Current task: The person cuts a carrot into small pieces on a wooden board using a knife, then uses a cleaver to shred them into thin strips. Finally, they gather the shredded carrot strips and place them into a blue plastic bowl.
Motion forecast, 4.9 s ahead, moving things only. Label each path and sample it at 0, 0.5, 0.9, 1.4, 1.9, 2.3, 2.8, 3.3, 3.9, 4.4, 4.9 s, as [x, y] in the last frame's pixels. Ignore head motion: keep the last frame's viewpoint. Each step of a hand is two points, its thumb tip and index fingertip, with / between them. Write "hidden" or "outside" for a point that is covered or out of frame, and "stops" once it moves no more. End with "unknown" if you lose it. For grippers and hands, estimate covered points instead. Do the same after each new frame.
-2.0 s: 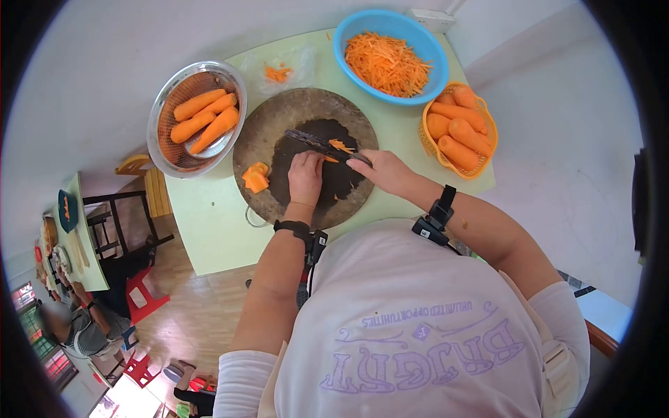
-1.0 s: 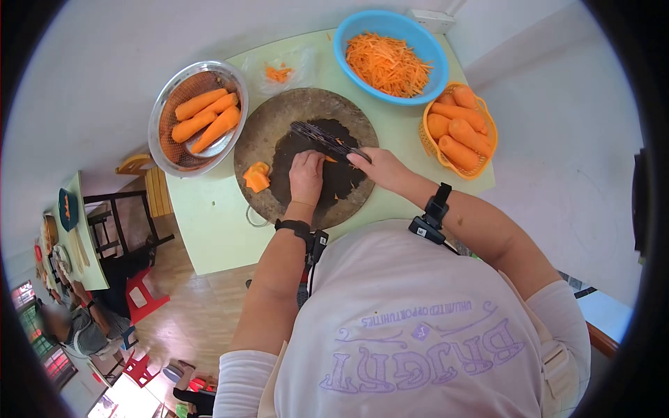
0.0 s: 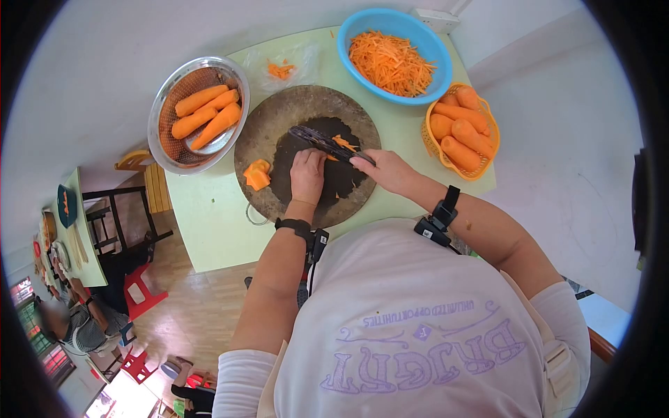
dark cleaver: [327, 144] [324, 143] [326, 138] [326, 145] [324, 142] [325, 143] [326, 139] [362, 121] [408, 121] [428, 136] [430, 133]
bunch of thin carrot pieces: [334, 154] [336, 150] [333, 153] [339, 148] [340, 146] [341, 146] [340, 145] [343, 146] [345, 148] [344, 73] hidden
left hand: [323, 157]/[322, 154] [323, 157]/[323, 155] [323, 157]/[322, 154] [324, 158]/[323, 155] [324, 158]/[323, 155] [323, 159]/[323, 156] [324, 158]/[324, 156] [329, 155]/[336, 138] [335, 149]/[343, 141] [350, 86]/[343, 75] [345, 74]/[338, 61]
right hand: [352, 161]/[360, 164] [347, 161]/[357, 163] [352, 158]/[358, 160] [351, 164]/[359, 165] [348, 161]/[356, 163] [349, 163]/[356, 165] [348, 156]/[356, 162] [385, 143]/[387, 161] [430, 150]/[420, 167] [450, 165]/[437, 182] [449, 168]/[441, 178]

